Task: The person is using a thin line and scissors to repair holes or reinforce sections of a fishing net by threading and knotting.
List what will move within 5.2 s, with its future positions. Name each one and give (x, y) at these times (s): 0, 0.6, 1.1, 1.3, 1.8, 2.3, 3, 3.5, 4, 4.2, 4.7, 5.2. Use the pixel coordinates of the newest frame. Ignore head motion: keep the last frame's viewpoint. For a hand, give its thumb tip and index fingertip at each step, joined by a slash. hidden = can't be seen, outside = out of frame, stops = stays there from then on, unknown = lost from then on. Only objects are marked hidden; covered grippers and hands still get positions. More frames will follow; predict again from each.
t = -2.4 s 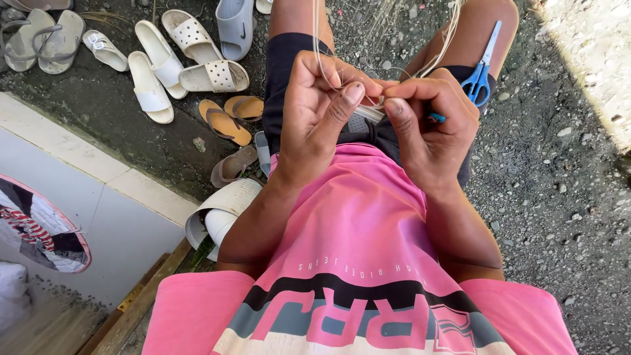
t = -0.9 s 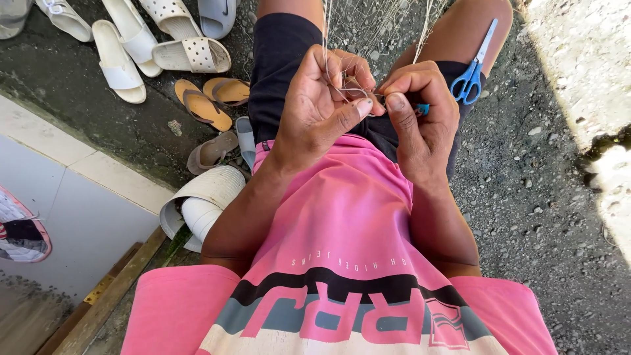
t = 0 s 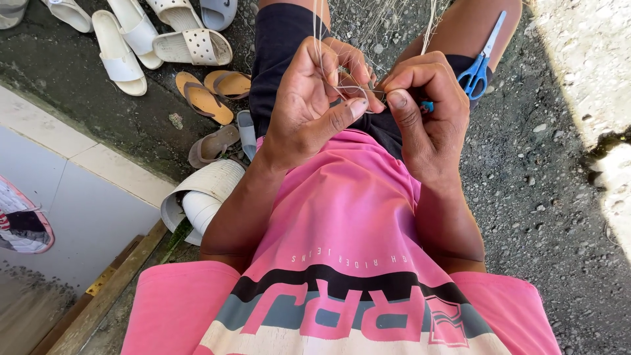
blue plastic netting needle: (427, 106) (426, 108) (426, 104) (463, 70) (401, 84) (397, 77) (397, 76) (399, 59) (501, 18) (374, 54) (408, 111) (404, 109)
fishing net with white cord and sinkers: (363, 92) (361, 95) (357, 90) (348, 85) (347, 85) (343, 86) (348, 81) (353, 91) (315, 53) (294, 32) (318, 68) (312, 68)
left hand: (364, 101)/(332, 89) (362, 107)/(330, 89) (353, 96)/(323, 78) (345, 90)/(316, 71) (338, 91)/(308, 68) (337, 97)/(311, 70) (351, 97)/(314, 65) (338, 91)/(311, 65) (279, 40)/(249, 29) (257, 18)/(221, 3) (279, 45)/(246, 13) (281, 33)/(240, 21)
right hand: (396, 88)/(390, 91) (385, 94)/(382, 95) (387, 85)/(387, 83) (431, 79)/(428, 38) (366, 82)/(365, 77) (360, 78)/(364, 83) (370, 69)/(372, 75) (406, 69)/(380, 23) outside (358, 33)/(329, 5) (388, 82)/(361, 60) (385, 83)/(364, 65)

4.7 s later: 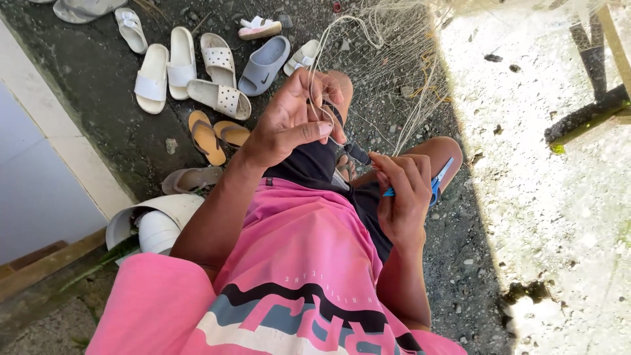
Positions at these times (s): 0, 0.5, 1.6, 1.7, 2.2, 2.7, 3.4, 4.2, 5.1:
blue plastic netting needle: (390, 192) (388, 191) (392, 183) (392, 179) (385, 143) (382, 136) (390, 139) (390, 136) (370, 137)
fishing net with white cord and sinkers: (345, 146) (341, 145) (345, 140) (344, 144) (343, 140) (337, 137) (346, 135) (353, 124) (350, 138)
left hand: (330, 125)/(317, 101) (332, 119)/(312, 104) (332, 126)/(314, 102) (333, 128)/(317, 104) (335, 134)/(322, 111) (327, 124)/(319, 105) (341, 133)/(327, 100) (351, 113)/(331, 102) (354, 128)/(337, 115)
right hand: (382, 171)/(371, 152) (381, 170)/(370, 156) (383, 163)/(374, 150) (383, 158)/(374, 146) (356, 140)/(352, 131) (345, 136)/(343, 135) (365, 126)/(366, 135) (366, 123)/(368, 135) (375, 132)/(386, 135)

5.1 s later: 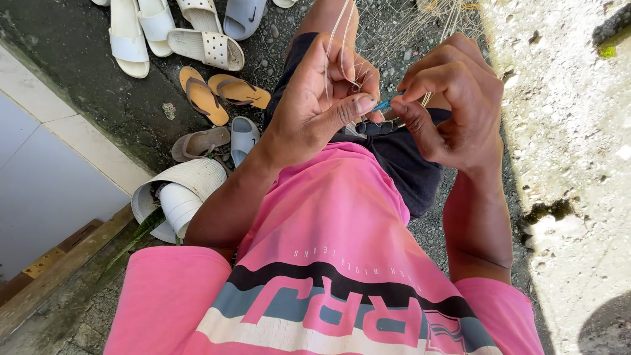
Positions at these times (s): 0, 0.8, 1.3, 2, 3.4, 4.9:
blue plastic netting needle: (388, 103) (391, 102) (371, 121) hidden (450, 78) (459, 112)
fishing net with white cord and sinkers: (365, 110) (368, 112) (364, 108) (368, 121) (368, 103) (377, 122)
left hand: (369, 98)/(346, 82) (373, 97)/(345, 80) (372, 102)/(349, 84) (354, 90)/(338, 82) (353, 96)/(327, 68) (363, 111)/(338, 83)
right hand: (395, 95)/(409, 97) (399, 91)/(413, 93) (380, 127)/(376, 108) (419, 134)/(442, 100) (439, 60)/(430, 52) (435, 82)/(433, 89)

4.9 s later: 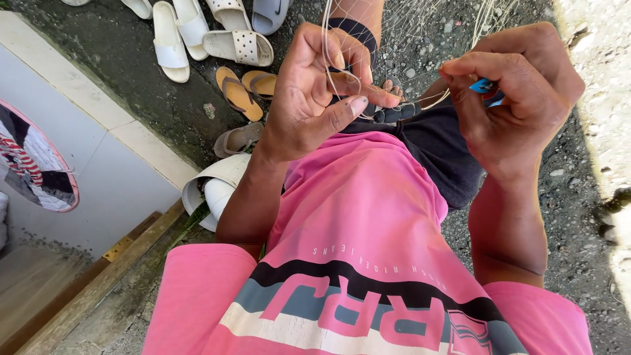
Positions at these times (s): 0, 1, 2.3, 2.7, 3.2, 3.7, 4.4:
blue plastic netting needle: (485, 90) (490, 95) (529, 95) (484, 93) (466, 59) (473, 74) (490, 61)
fishing net with white cord and sinkers: (380, 110) (376, 115) (385, 86) (384, 85) (386, 76) (388, 79) (386, 89)
left hand: (364, 99)/(333, 71) (365, 104)/(339, 70) (359, 78)/(332, 61) (358, 73)/(328, 60) (353, 70)/(329, 57) (365, 84)/(331, 54) (378, 93)/(337, 58)
right hand: (455, 57)/(451, 65) (455, 57)/(453, 68) (491, 85)/(480, 60) (498, 101)/(465, 41) (433, 59)/(457, 37) (441, 38)/(446, 43) (442, 35)/(455, 49)

